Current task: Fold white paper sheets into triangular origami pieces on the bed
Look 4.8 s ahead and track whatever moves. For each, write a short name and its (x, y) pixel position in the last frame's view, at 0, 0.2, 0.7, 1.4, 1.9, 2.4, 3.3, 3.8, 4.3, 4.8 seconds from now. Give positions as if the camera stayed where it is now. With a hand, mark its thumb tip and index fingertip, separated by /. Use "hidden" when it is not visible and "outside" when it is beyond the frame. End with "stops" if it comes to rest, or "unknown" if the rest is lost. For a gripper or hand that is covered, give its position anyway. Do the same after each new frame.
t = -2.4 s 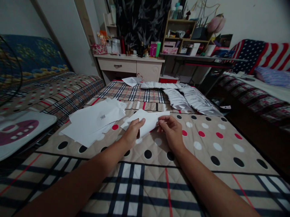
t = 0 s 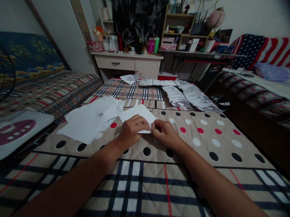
white paper sheet: (138, 116) (140, 119) (142, 119) (144, 116) (150, 111) (147, 111) (154, 107) (149, 112) (148, 112) (147, 116)
left hand: (144, 127)/(151, 130) (152, 136)/(152, 139) (155, 139)/(154, 141) (153, 135)/(154, 137) (149, 125)/(145, 129) (148, 131)/(148, 135) (150, 136)/(150, 136) (152, 134)/(152, 134) (150, 135)/(150, 136) (150, 129)/(150, 134)
right hand: (153, 129)/(154, 131) (156, 135)/(156, 137) (157, 137)/(159, 139) (158, 134)/(163, 135) (154, 123)/(156, 128) (151, 128)/(154, 131) (153, 133)/(157, 134) (156, 133)/(160, 132) (153, 133)/(158, 134) (151, 131)/(156, 134)

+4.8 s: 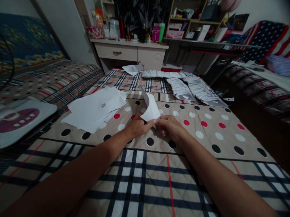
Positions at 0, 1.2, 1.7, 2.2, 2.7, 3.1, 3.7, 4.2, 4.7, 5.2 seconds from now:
white paper sheet: (151, 107) (147, 103) (147, 103) (147, 103) (145, 103) (144, 101) (147, 104) (149, 99) (138, 90) (86, 108)
white paper sheet with small printed mark: (97, 107) (97, 107) (97, 107) (97, 107) (97, 107) (97, 107) (97, 107) (95, 103) (103, 86) (123, 43)
left hand: (153, 120)/(153, 125) (149, 115)/(149, 109) (149, 115)/(148, 111) (149, 115)/(148, 110) (149, 114)/(149, 110) (145, 105)/(146, 113) (131, 106)/(125, 107) (116, 103)/(114, 103) unknown
right hand: (154, 123)/(160, 126) (171, 110)/(171, 108) unknown

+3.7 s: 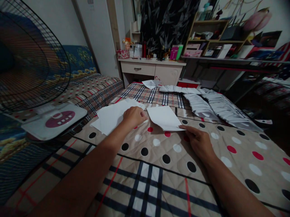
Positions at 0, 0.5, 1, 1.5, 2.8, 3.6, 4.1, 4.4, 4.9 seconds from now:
white paper sheet: (164, 118) (167, 114) (158, 104) (113, 117) (123, 115) stops
white paper sheet with small printed mark: (117, 114) (117, 112) (129, 99) (155, 71) (179, 140) (168, 137) (173, 124) (170, 124) (170, 123)
left hand: (149, 119)/(144, 119) (136, 114)/(133, 114) unknown
right hand: (186, 131)/(180, 127) (188, 129)/(184, 124) (164, 119)/(159, 113) (136, 135)/(130, 136) (187, 138)/(185, 129) (182, 146)/(173, 138) (182, 131)/(183, 133) (179, 128)/(184, 131) (181, 126)/(182, 125)

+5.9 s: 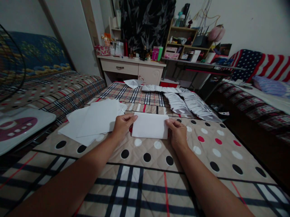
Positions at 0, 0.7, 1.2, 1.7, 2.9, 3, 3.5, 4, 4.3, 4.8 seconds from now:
white paper sheet with small printed mark: (150, 125) (150, 125) (150, 126) (149, 125) (150, 132) (150, 132) (151, 132) (154, 132) (151, 132) (148, 131)
left hand: (138, 117)/(138, 118) (137, 116)/(136, 115) (137, 115)/(135, 116) (137, 115)/(135, 116) (142, 126)/(146, 126) (144, 132)/(146, 125) (142, 143)/(147, 126) (142, 140)/(146, 126) (141, 142)/(146, 125) (171, 134)/(170, 122)
right hand: (166, 120)/(166, 121) (166, 120)/(169, 124) (166, 119)/(168, 123) (166, 119)/(168, 122) (163, 126)/(165, 126) (163, 126)/(165, 127) (162, 115)/(163, 114) (138, 120)/(144, 113) (155, 130)/(159, 120) (155, 134)/(157, 122)

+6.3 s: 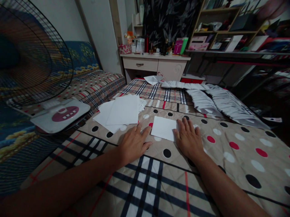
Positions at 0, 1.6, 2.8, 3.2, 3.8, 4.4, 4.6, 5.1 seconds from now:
left hand: (151, 143)/(150, 128) (114, 155)/(121, 142) (86, 177)/(78, 184) (95, 158)/(88, 157) (114, 128)/(118, 130) (164, 126)/(164, 115) (161, 125)/(162, 115) (155, 115)/(160, 114)
right hand: (176, 129)/(179, 120) (175, 129)/(179, 120) (175, 128)/(179, 121) (175, 129)/(178, 121) (174, 129)/(178, 121) (171, 131)/(176, 121) (167, 134)/(174, 122) (179, 133)/(170, 126)

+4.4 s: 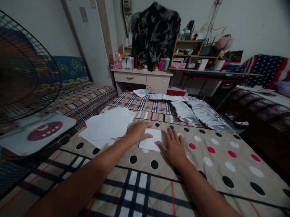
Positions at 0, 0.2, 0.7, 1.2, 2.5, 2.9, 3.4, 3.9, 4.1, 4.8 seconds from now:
white paper sheet with small printed mark: (154, 140) (154, 139) (153, 134) (158, 140) (152, 139) (153, 134) (151, 133) (151, 129) (150, 131) (150, 133)
left hand: (151, 136)/(151, 126) (149, 135)/(149, 126) (142, 127)/(147, 126) (145, 140)/(154, 129) (144, 145)/(149, 144) (146, 135)/(140, 139) (145, 136)/(141, 138) (144, 132)/(143, 134) (145, 132)/(144, 132) (144, 130)/(145, 132)
right hand: (158, 141)/(163, 131) (154, 144)/(161, 132) (165, 142)/(157, 136) (165, 137)/(162, 133) (159, 149)/(155, 148) (160, 137)/(164, 143) (159, 134)/(162, 136) (158, 131)/(159, 135) (157, 132)/(159, 138) (158, 132)/(163, 134)

